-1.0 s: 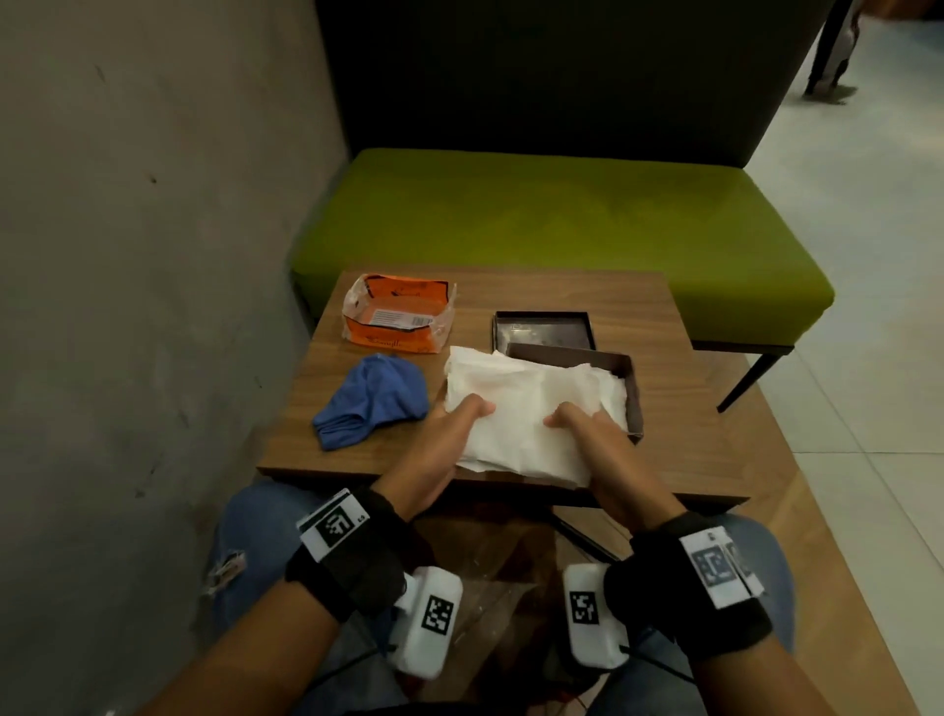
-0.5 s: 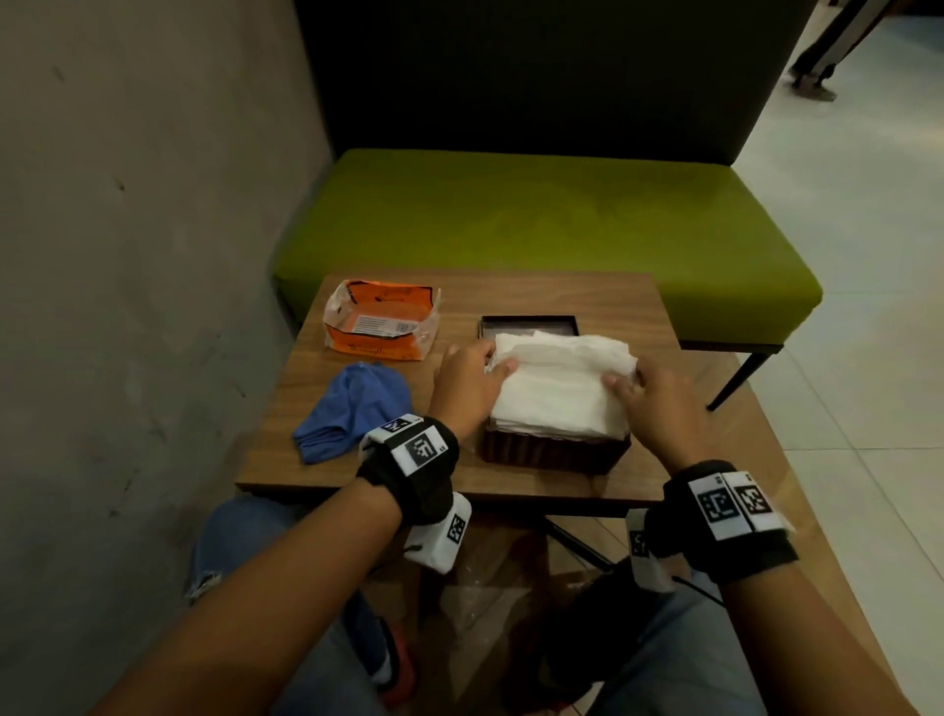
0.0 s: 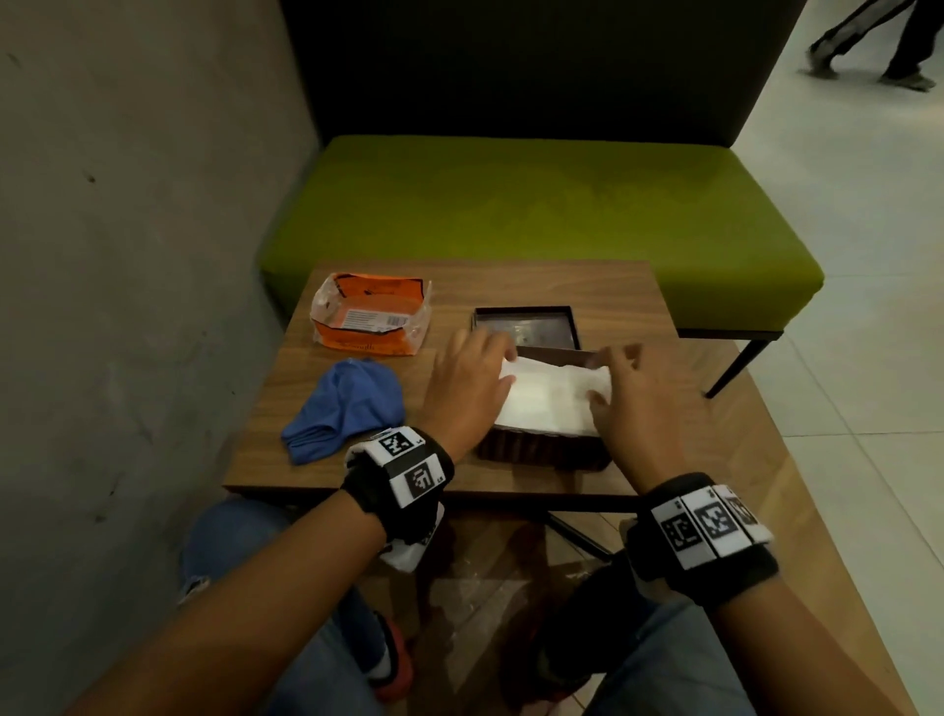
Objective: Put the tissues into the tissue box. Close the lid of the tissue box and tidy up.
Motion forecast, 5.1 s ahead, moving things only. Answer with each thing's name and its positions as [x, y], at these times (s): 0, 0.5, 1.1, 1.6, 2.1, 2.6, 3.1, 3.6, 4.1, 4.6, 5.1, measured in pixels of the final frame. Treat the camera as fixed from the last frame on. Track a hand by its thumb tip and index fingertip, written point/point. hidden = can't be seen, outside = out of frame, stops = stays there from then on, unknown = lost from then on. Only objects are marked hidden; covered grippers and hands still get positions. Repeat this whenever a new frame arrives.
stack of white tissues: [552, 396] [540, 400] [548, 391] [545, 391] [547, 394] hidden hidden hidden hidden hidden [531, 331]
brown woven tissue box: [543, 440] [543, 440] [543, 440] [543, 440] [543, 440] [543, 440] [543, 440] [543, 440] [543, 440] [542, 402] [533, 367]
dark brown box lid: [527, 328] [527, 328] [527, 328] [516, 318] [497, 262] [556, 382] [550, 384] [547, 385] [545, 386] [541, 376] hidden
left hand: [514, 376]/[511, 354] [511, 380]/[496, 355] [459, 330]/[481, 331] [473, 354]/[472, 346] [443, 244]/[432, 235] [500, 321]/[502, 335] [496, 331]/[494, 345] [542, 362]/[533, 323] [525, 358]/[516, 318] [493, 311]/[500, 347] [481, 386]/[465, 313]
right hand: [593, 395]/[593, 365] [589, 389]/[578, 378] [498, 427]/[497, 387] [513, 410]/[504, 396] [612, 339]/[618, 395] [617, 360]/[615, 361] [606, 358]/[599, 361] [553, 363]/[559, 328] [561, 366]/[568, 328] [597, 322]/[583, 351] [571, 401]/[615, 332]

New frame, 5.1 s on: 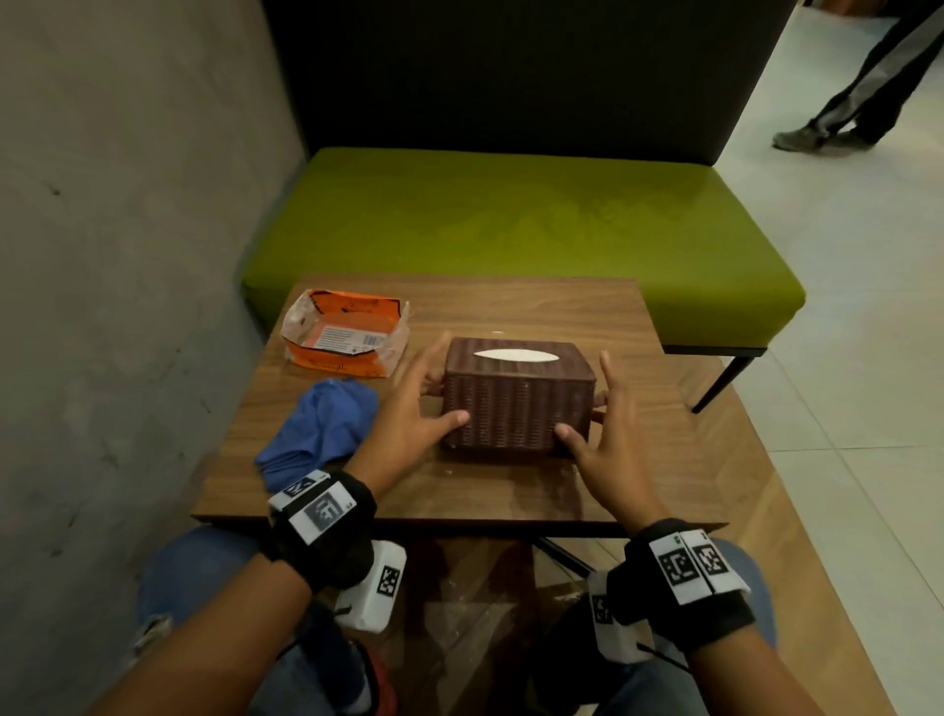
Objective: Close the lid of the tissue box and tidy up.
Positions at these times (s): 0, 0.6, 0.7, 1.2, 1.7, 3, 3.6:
stack of white tissues: [516, 354] [522, 399] [522, 399] [529, 401] [529, 398] stops
brown woven tissue box: [518, 396] [505, 434] [504, 432] [513, 434] stops
left hand: [465, 410]/[449, 335] [486, 387]/[486, 382] [513, 390]/[512, 384] [518, 382]/[516, 377] [520, 394]/[513, 395] [521, 370]/[522, 372] [520, 374]/[521, 363]
right hand: [558, 425]/[602, 355] [503, 424]/[552, 356] [487, 425]/[540, 351] [491, 424]/[546, 352] stops

